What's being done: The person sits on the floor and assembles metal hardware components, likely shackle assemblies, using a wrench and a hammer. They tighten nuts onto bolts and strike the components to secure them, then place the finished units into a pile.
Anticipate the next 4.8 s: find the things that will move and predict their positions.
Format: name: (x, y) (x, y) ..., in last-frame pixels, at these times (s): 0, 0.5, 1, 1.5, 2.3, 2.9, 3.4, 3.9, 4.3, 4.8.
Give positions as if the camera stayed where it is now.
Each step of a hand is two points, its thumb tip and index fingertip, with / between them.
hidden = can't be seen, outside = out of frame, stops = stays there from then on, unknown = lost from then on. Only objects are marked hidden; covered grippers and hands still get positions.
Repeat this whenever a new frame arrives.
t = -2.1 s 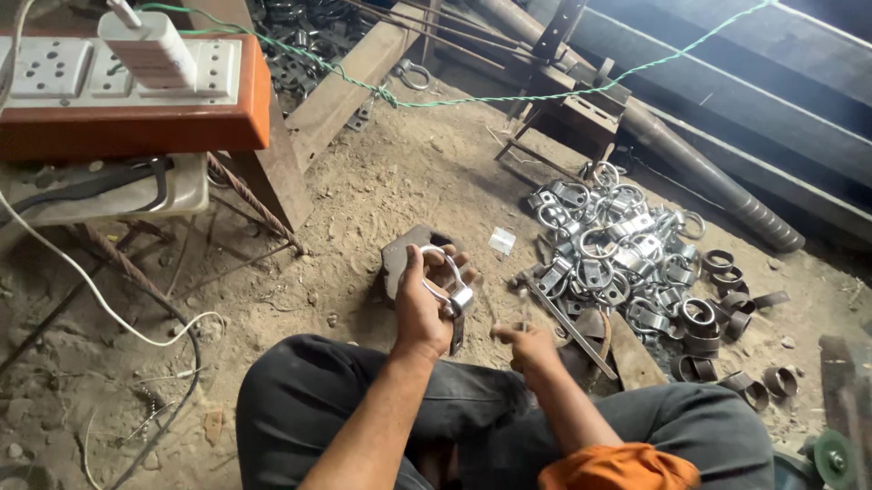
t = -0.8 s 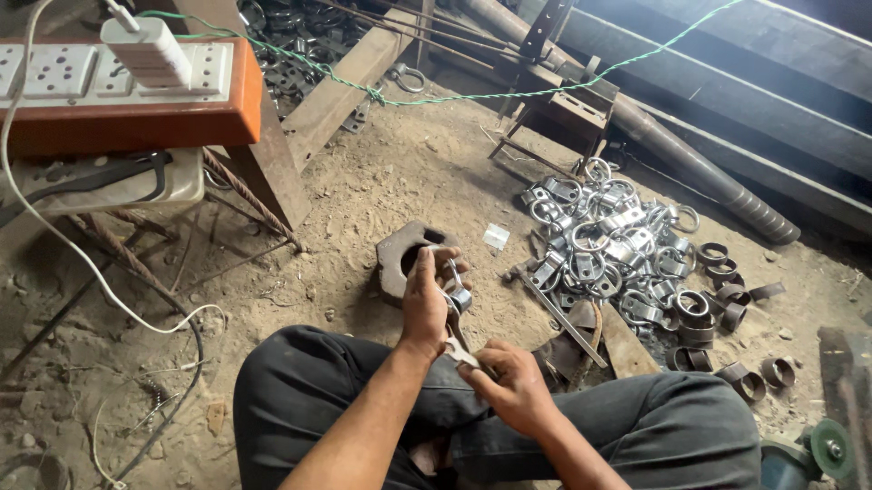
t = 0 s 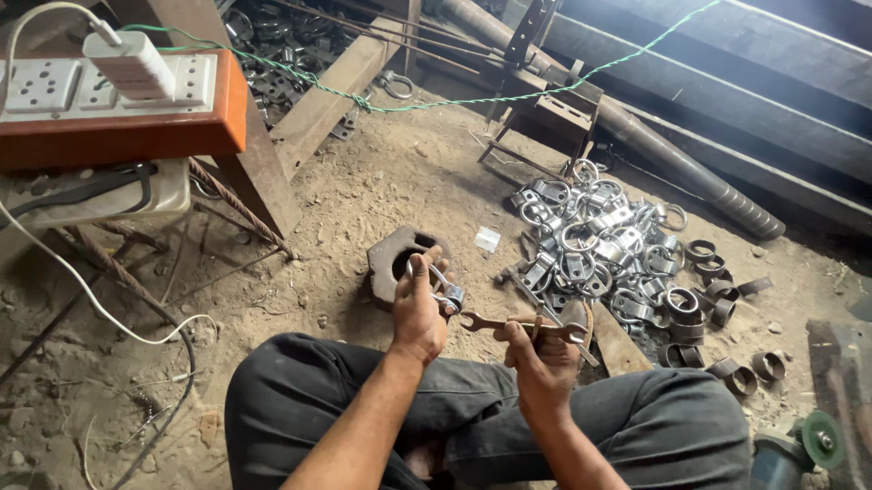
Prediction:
shiny steel shackle with strap plate: (446, 289) (441, 300) (426, 292) (440, 307) (448, 304) (455, 316) (458, 315) (464, 312) (457, 308) (465, 322)
long dark open-ended wrench: (523, 327) (467, 337) (442, 372) (437, 396) (441, 386) (434, 405) (440, 403) (452, 387) (458, 390) (447, 413)
silver open-ended wrench: (535, 331) (488, 349) (481, 371) (499, 335) (479, 369) (502, 328) (502, 335) (491, 370) (509, 341) (504, 333)
left hand: (412, 257)/(438, 249) (397, 265)/(434, 261) (386, 246)/(434, 251) (406, 259)/(443, 259) (448, 268)/(463, 268) (439, 263)/(464, 271) (443, 264)/(466, 270) (468, 276)/(483, 275) (444, 262)/(461, 264) (453, 270)/(474, 276)
right hand: (515, 330)/(512, 323) (472, 346)/(470, 333) (477, 393)/(476, 331) (497, 342)/(493, 328) (479, 356)/(464, 365) (500, 337)/(498, 332) (500, 343)/(496, 336) (495, 360)/(476, 371) (513, 347)/(494, 350) (503, 341)/(509, 339)

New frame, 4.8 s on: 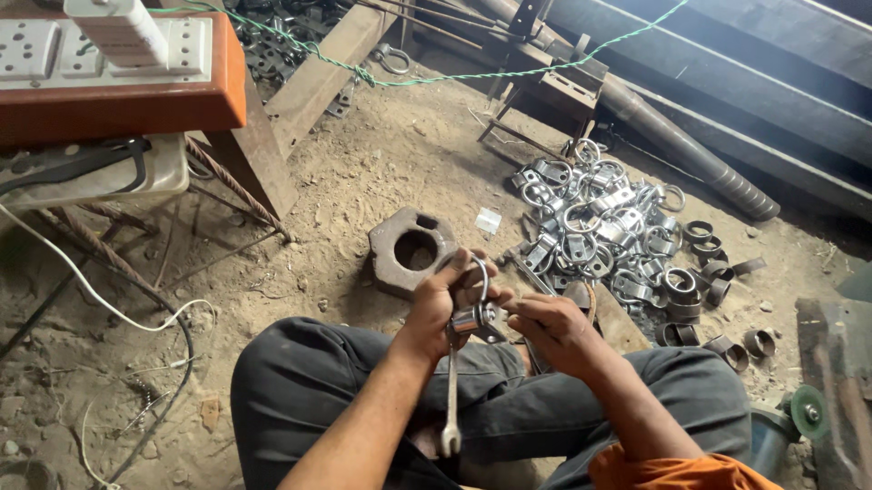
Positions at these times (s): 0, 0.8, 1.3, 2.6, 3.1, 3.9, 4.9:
shiny steel shackle with strap plate: (470, 304) (461, 277) (463, 286) (436, 280) (452, 292) stops
long dark open-ended wrench: (452, 395) (455, 338) hidden hidden hidden hidden hidden
silver open-ended wrench: (510, 314) (480, 354) (494, 319) (492, 316) (856, 405) (490, 320) (491, 320)
left hand: (457, 251)/(478, 256) (455, 235)/(469, 234) (425, 241)/(457, 241) (385, 232)/(415, 231) (410, 232)/(451, 241) (419, 241)/(447, 243) (396, 235)/(438, 238)
right hand: (509, 322)/(514, 320) (483, 349)/(470, 356) (476, 326)/(467, 324) (481, 327)/(478, 339) (557, 341)/(556, 330) (507, 342)/(501, 337) (508, 352)/(496, 318)

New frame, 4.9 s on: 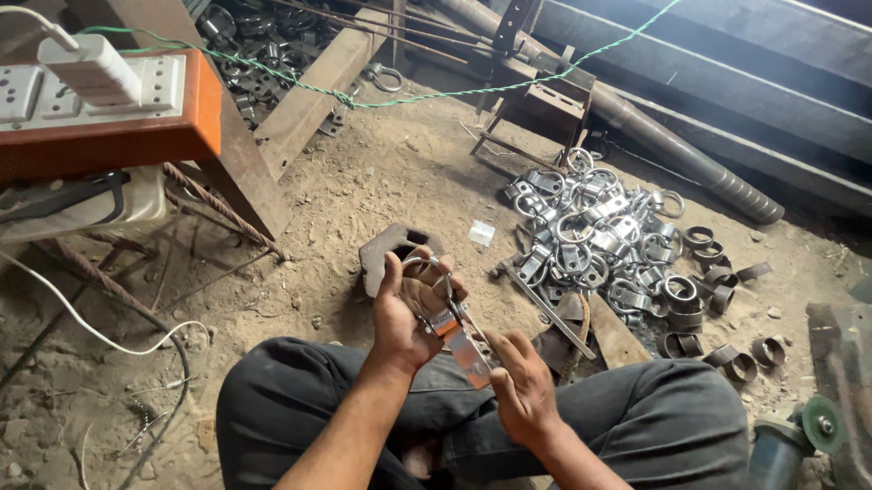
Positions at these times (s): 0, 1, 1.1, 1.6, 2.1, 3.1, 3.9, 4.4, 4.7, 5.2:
shiny steel shackle with strap plate: (439, 313) (433, 302) (431, 304) (437, 314) (434, 304) (429, 299) (433, 302) (438, 300) (458, 304) (444, 306)
silver open-ended wrench: (480, 335) (619, 342) (533, 360) (500, 326) (522, 323) (489, 338) (478, 334) (473, 336) (480, 345) (507, 319)
left hand: (384, 253)/(425, 255) (381, 253)/(424, 255) (380, 255)/(427, 257) (385, 258)/(435, 263) (390, 258)/(441, 264) (379, 254)/(427, 256) (392, 256)/(429, 257) (447, 272)/(456, 265) (476, 303)/(484, 293) (445, 273)/(456, 266)
right hand: (494, 368)/(486, 333) (556, 359)/(541, 349) (514, 362)/(505, 359) (495, 350)/(471, 349) (527, 327)/(522, 340) (489, 343)/(476, 357) (493, 349)/(484, 346) (485, 352)/(481, 361) (490, 355)/(486, 369) (512, 330)/(496, 343)

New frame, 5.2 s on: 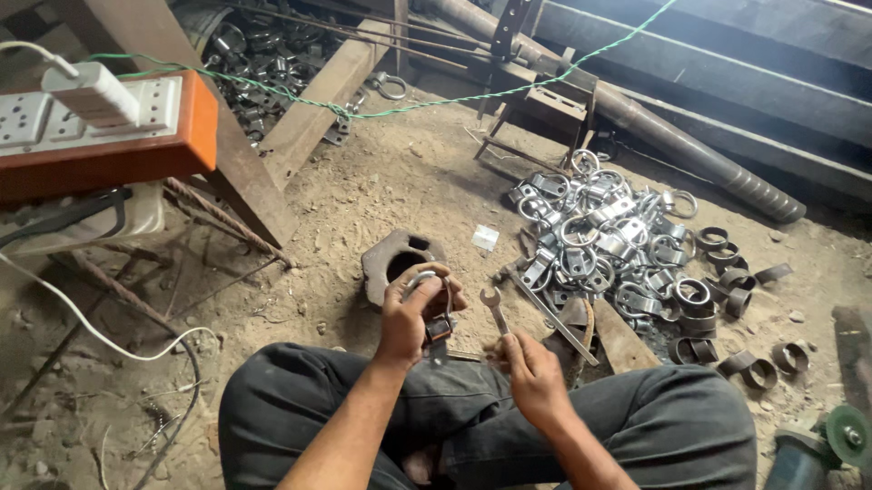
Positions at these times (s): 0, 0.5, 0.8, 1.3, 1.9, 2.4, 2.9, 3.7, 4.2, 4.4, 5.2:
shiny steel shackle with strap plate: (435, 312) (469, 327) (454, 325) (446, 326) (447, 325) (471, 332) (450, 327) (434, 312) (514, 266) (538, 252) hidden
silver open-ended wrench: (501, 324) (511, 331) (517, 321) (499, 321) (495, 321) (536, 330) (500, 322) (527, 316) (504, 328) (526, 322) (518, 377)
left hand: (435, 279)/(447, 272) (472, 315)/(485, 306) (423, 281)/(466, 284) (407, 268)/(458, 279) (415, 272)/(454, 280) (455, 325)/(482, 310) (407, 269)/(452, 276) (395, 272)/(437, 276) (474, 375)/(474, 379) (490, 241)/(493, 243) (490, 412)/(479, 388)
right hand: (507, 335)/(492, 349) (522, 336)/(508, 352) (524, 328)/(507, 341) (501, 333)/(491, 349) (469, 357)/(472, 339) (536, 318)/(524, 336) (467, 368)/(482, 336) (522, 330)/(510, 346) (497, 353)/(491, 363) (517, 339)/(513, 352) (525, 324)/(517, 316)

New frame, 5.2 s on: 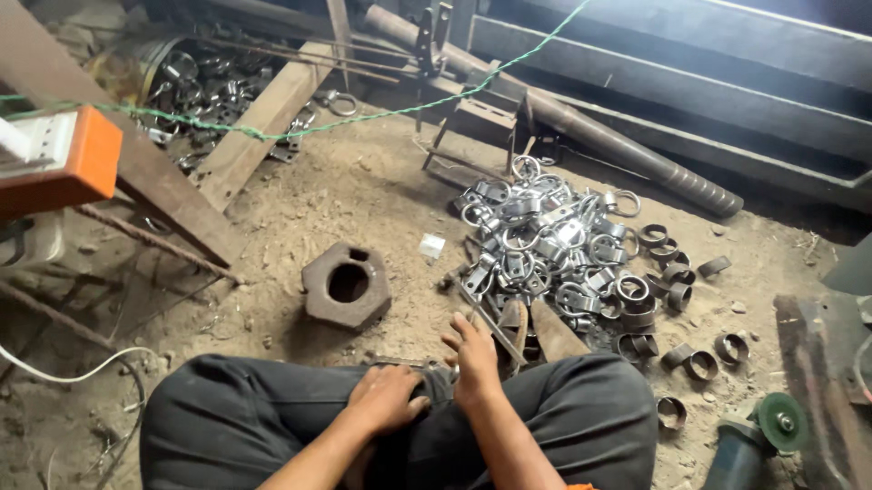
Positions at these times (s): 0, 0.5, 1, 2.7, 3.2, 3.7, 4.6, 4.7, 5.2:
silver open-ended wrench: (456, 370) (432, 303) stops
shiny steel shackle with strap plate: hidden hidden hidden hidden hidden (320, 206) (363, 307) (363, 330) (331, 340)
left hand: (427, 405)/(419, 384) (429, 408)/(420, 388) (431, 416)/(415, 395) (296, 143)/(285, 114) (311, 177)/(295, 143) (321, 203)/(328, 197) (361, 310)/(374, 289) (376, 337)/(373, 302) (324, 327)/(334, 309)
right hand: (458, 318)/(455, 312) (472, 303)/(459, 298) (438, 320)/(430, 318) unknown

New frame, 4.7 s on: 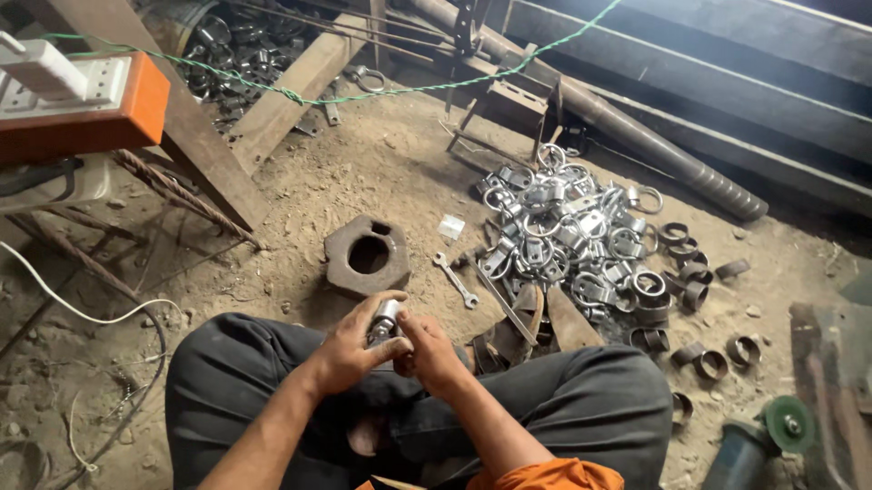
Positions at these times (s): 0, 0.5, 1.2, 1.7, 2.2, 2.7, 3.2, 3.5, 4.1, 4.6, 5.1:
long dark open-ended wrench: (407, 372) (407, 372) hidden hidden (403, 350) (391, 370) (427, 349) (401, 344) stops
silver open-ended wrench: (455, 280) (455, 280) (455, 280) (455, 280) (455, 280) (455, 280) (455, 280) (455, 280) (448, 288) (401, 324) (373, 390)
shiny steel shackle with strap plate: (384, 324) (350, 332) (368, 331) (374, 341) (384, 348) (367, 369) (363, 358) (362, 357) (364, 349) (364, 346) (356, 351)
left hand: (400, 336)/(397, 296) (345, 319)/(356, 298) (347, 306)/(372, 294) (344, 307)/(369, 309) (361, 319)/(378, 312) (348, 315)/(381, 336) (348, 310)/(376, 330) (341, 307)/(369, 330) (344, 302)/(373, 325) (339, 299)/(371, 318) (317, 314)/(355, 325)
right hand: (402, 312)/(397, 343) (469, 325)/(474, 330) (415, 364)/(417, 363) (425, 344)/(431, 340) (407, 370)/(407, 350) (391, 385)/(391, 365) (428, 362)/(431, 357) (443, 328)/(448, 324) (465, 299)/(467, 302) (410, 333)/(414, 297) (381, 401)/(375, 369)

